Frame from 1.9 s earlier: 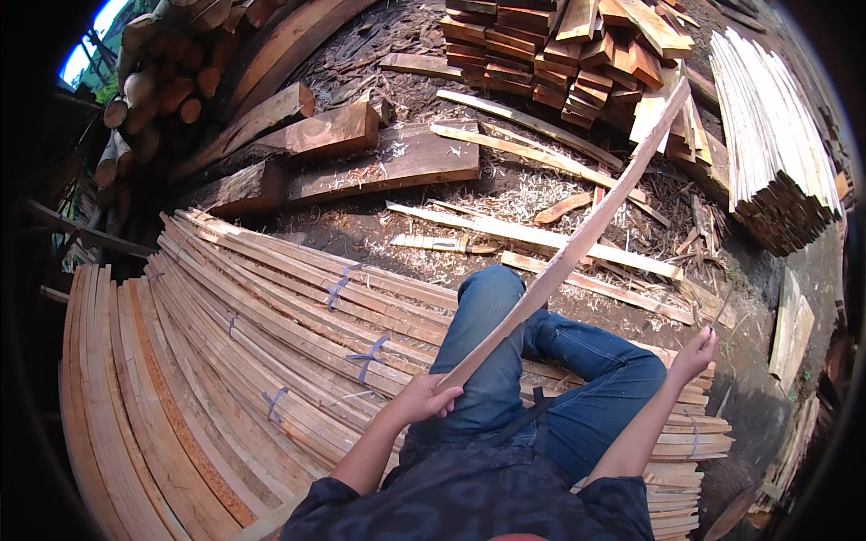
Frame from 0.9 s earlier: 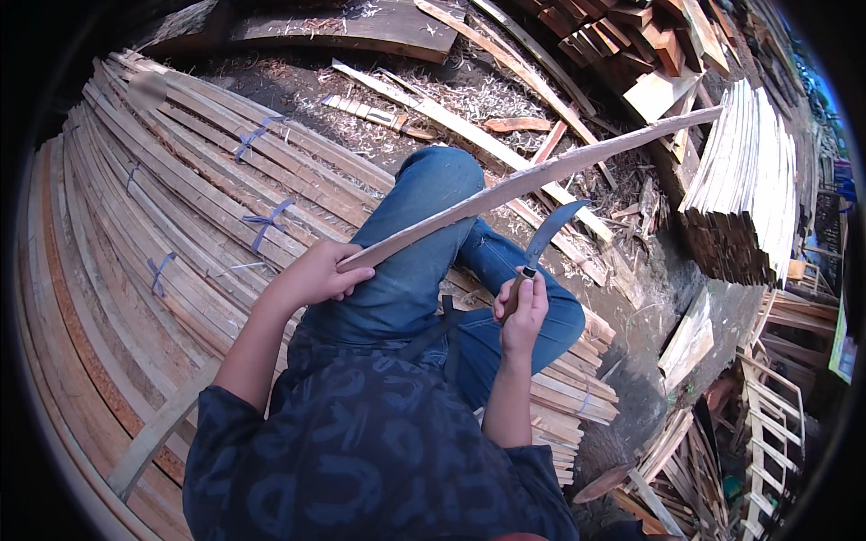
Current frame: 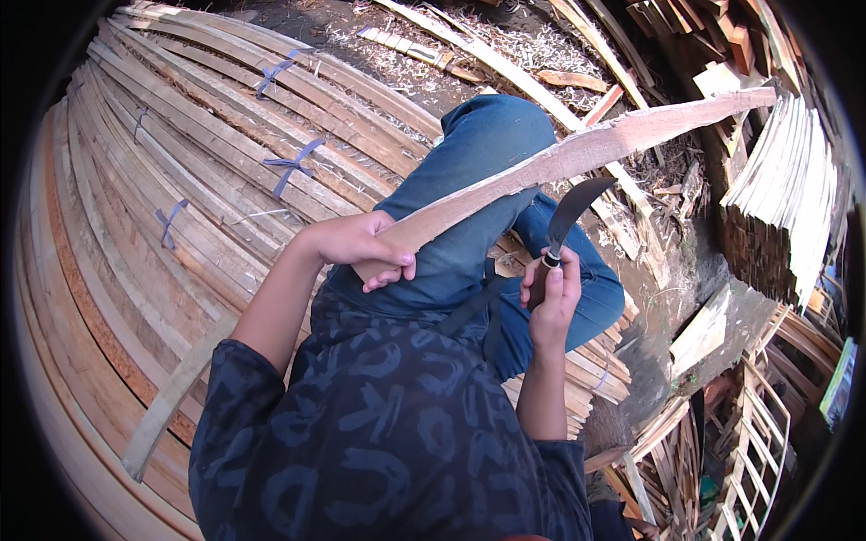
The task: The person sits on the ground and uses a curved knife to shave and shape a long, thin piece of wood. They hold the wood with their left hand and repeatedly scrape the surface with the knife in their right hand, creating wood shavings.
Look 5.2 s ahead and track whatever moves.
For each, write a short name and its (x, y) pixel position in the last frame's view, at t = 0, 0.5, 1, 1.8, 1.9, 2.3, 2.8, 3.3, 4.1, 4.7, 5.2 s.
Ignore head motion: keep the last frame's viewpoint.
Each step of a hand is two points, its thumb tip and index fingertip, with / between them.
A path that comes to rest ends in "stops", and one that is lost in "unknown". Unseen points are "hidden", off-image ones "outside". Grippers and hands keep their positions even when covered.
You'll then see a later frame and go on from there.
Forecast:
long thin wooden slat: (555, 162) (555, 162) (537, 171) (534, 172) (534, 173) (547, 171) (575, 166) (566, 155) (569, 157) (571, 163) (557, 171)
curved knife: (558, 235) (510, 255) (493, 260) (534, 227) (534, 225) (520, 241) (517, 253) (556, 245) (689, 258) (653, 230) (583, 252)
left hand: (412, 263)/(405, 278) (418, 282)/(413, 290) (434, 303)/(432, 307) (445, 300)/(442, 306) (445, 299)/(443, 305) (442, 300)/(442, 305) (436, 280)/(436, 284) (467, 277)/(465, 282) (437, 281)/(442, 285) (441, 282)/(445, 286) (430, 279)/(436, 280)
right hand: (550, 263)/(543, 249) (506, 280)/(517, 270) (499, 281)/(519, 279) (542, 249)/(561, 256) (541, 251)/(559, 258) (521, 268)/(536, 271) (515, 297)/(506, 280) (543, 288)/(546, 267) (655, 281)/(654, 269) (607, 262)/(609, 251) (549, 283)/(561, 276)

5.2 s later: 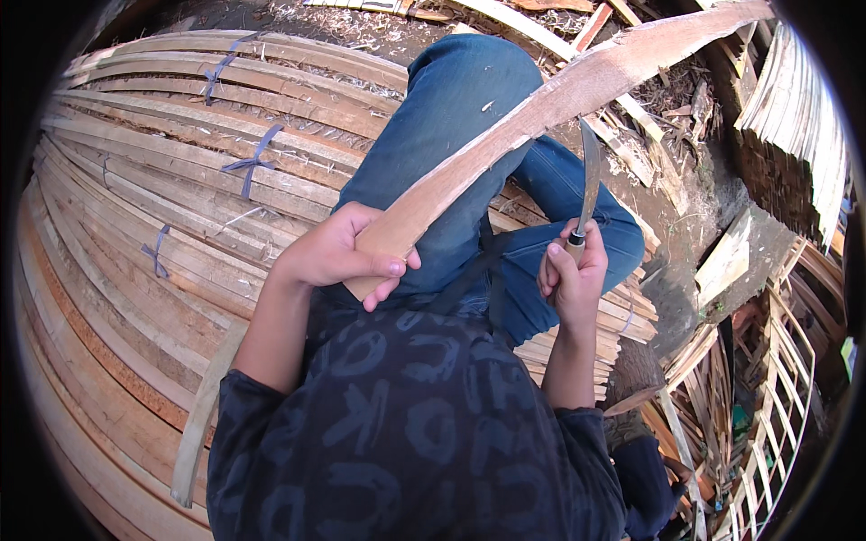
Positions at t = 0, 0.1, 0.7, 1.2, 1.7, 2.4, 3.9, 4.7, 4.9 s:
long thin wooden slat: (541, 111) (530, 109) (505, 111) (500, 121) (489, 129) (490, 141) (481, 145) (487, 154) (491, 165)
curved knife: (589, 203) (561, 209) (511, 174) (522, 176) (499, 182) (609, 151) (597, 152) (554, 173) (543, 166)
left hand: (404, 270)/(414, 267) (402, 268)/(411, 265) (411, 259)/(417, 257) (420, 256)/(424, 254) (421, 255)/(425, 252) (426, 257)/(430, 253) (424, 258)/(427, 252) (413, 281)/(396, 222) (400, 288)/(407, 222)
right hand: (552, 244)/(566, 234) (524, 251)/(534, 240) (524, 206)/(556, 216) (523, 210)/(551, 223) (507, 217)/(542, 233) (593, 184)/(607, 208) (592, 178)/(598, 205) (541, 198)/(528, 225) (527, 190)/(505, 173)

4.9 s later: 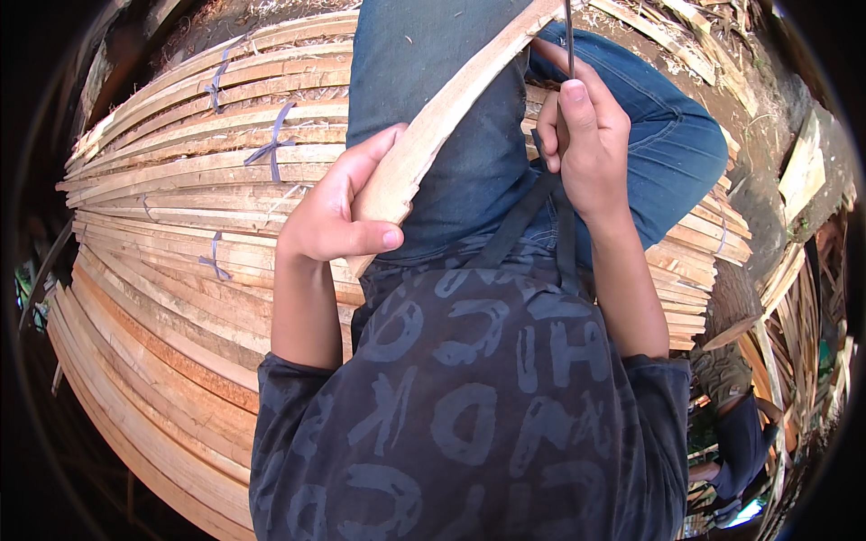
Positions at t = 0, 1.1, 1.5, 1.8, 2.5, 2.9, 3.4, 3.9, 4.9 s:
long thin wooden slat: (498, 54) (489, 50) (487, 55) (486, 61) (487, 59) (467, 55) (466, 60) (454, 53) (449, 48)
curved knife: (570, 43) (525, 132) (537, 119) (586, 78) (538, 116) (510, 103) (593, 40) (492, 96) (494, 81)
left hand: (415, 233)/(423, 152) (435, 190)/(415, 160) (437, 191)/(421, 156) (436, 190)/(420, 155) (434, 197)/(427, 158) (402, 199)/(422, 163) (406, 193)/(427, 160) (393, 191)/(424, 158) (379, 193)/(420, 158)
right hand: (558, 75)/(527, 65) (543, 170)/(581, 180) (553, 153)/(589, 164) (599, 117)/(630, 143) (557, 153)/(591, 171) (529, 142)/(569, 157) (602, 80)/(635, 113) (509, 139)/(554, 157) (518, 111)/(559, 128)

